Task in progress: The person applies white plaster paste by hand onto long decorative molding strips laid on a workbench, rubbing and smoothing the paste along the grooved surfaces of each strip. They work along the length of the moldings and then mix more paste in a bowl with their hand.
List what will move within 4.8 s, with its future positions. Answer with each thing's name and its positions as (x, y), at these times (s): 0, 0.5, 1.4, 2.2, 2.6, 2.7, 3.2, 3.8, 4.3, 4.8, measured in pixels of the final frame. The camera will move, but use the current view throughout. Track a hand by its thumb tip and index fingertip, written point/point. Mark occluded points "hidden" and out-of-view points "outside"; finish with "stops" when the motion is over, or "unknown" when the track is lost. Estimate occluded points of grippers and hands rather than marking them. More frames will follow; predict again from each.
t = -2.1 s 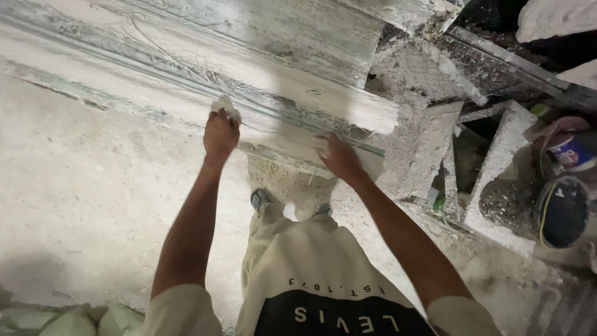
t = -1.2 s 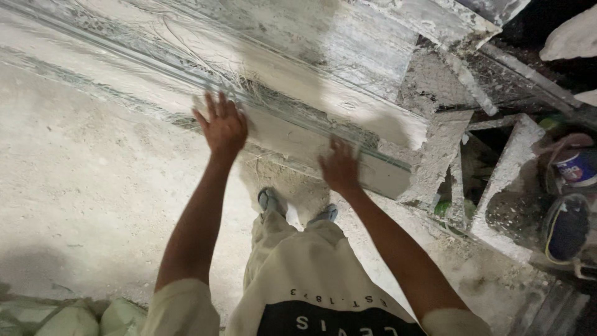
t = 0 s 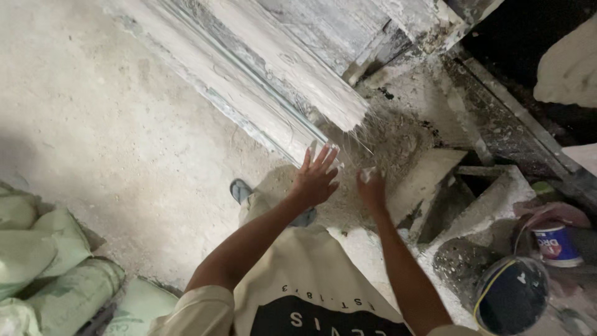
left hand: (337, 185)/(335, 170) (305, 184)/(313, 166) (314, 160)/(313, 151) (310, 172)/(308, 153) (308, 167)/(305, 149) (308, 171)/(306, 153) (309, 186)/(311, 174) (298, 172)/(300, 163) (291, 164)/(281, 152) (247, 119)/(236, 111)
right hand: (355, 164)/(367, 160) (332, 150)/(331, 152) (368, 176)/(371, 169) (307, 156)/(307, 146) (307, 149)/(308, 143) (308, 150)/(309, 143) (308, 151)/(313, 145) (309, 153)/(317, 145) (295, 156)/(305, 141) (241, 108)/(238, 84)

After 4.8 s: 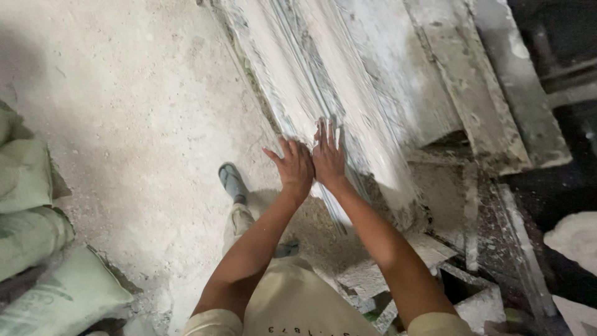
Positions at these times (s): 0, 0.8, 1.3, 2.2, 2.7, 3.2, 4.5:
left hand: (305, 154)/(297, 142) (273, 89)/(267, 76) (280, 103)/(273, 87) (263, 52)/(253, 35) (247, 14)/outside outside outside
right hand: (310, 145)/(317, 124) (269, 68)/(275, 44) (280, 105)/(289, 88) (251, 35)/(259, 13) outside outside outside

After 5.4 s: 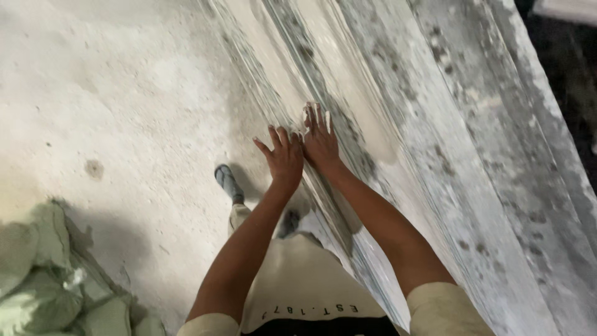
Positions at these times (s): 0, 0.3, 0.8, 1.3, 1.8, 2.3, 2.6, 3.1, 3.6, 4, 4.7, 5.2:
left hand: (296, 143)/(292, 130) (274, 93)/(270, 82) (238, 26)/(233, 10) outside outside outside outside (192, 45)/(188, 39) (248, 203)/(243, 191) (307, 287)/(305, 274) outside outside
right hand: (292, 126)/(302, 100) (267, 67)/(274, 45) outside outside outside outside outside (261, 38)/(287, 25) (335, 169)/(358, 165) (386, 268)/(403, 261) outside outside

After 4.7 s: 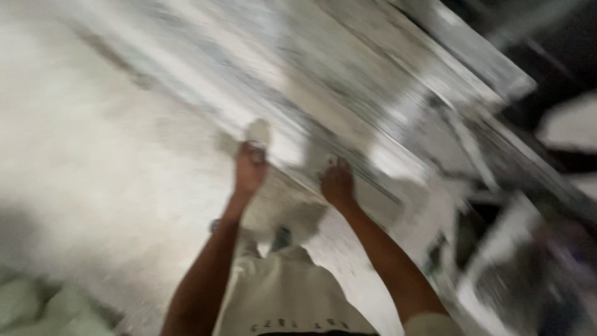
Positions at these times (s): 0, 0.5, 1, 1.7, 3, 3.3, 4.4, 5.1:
left hand: (263, 149)/(259, 141) (294, 162)/(293, 156) (290, 161)/(291, 155) (198, 139)/(197, 136) outside outside outside outside
right hand: (316, 170)/(331, 163) (400, 219)/(407, 211) (409, 184)/(399, 194) (291, 162)/(296, 140) outside outside outside outside

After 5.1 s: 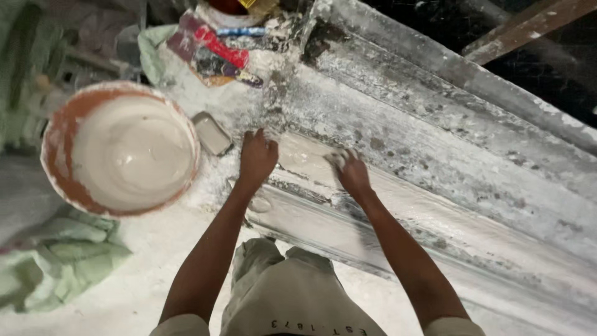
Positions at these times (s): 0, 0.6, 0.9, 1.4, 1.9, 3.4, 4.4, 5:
left hand: (275, 138)/(265, 122) (283, 137)/(284, 136) (267, 138)/(266, 138) (287, 137)/(303, 139) (389, 181)/(406, 183) outside outside outside
right hand: (326, 157)/(323, 151) (354, 179)/(358, 161) (289, 161)/(302, 142) (391, 201)/(413, 188) (423, 214)/(445, 202) outside outside outside

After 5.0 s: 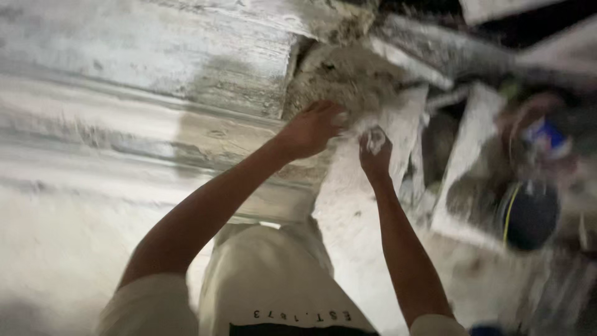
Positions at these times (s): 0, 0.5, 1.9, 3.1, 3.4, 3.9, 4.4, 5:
left hand: (327, 137)/(337, 132) (295, 163)/(295, 145) (303, 159)/(290, 144) (296, 170)/(284, 162) (296, 164)/(283, 158) (291, 165)/(278, 159) (257, 155)/(239, 148) (183, 136)/(172, 135)
right hand: (361, 128)/(364, 128) (310, 129)/(313, 124) (299, 148)/(302, 124) (276, 121)/(260, 95) (291, 159)/(283, 132) (280, 158)/(268, 132) (244, 154)/(218, 126) (163, 140)/(128, 113)

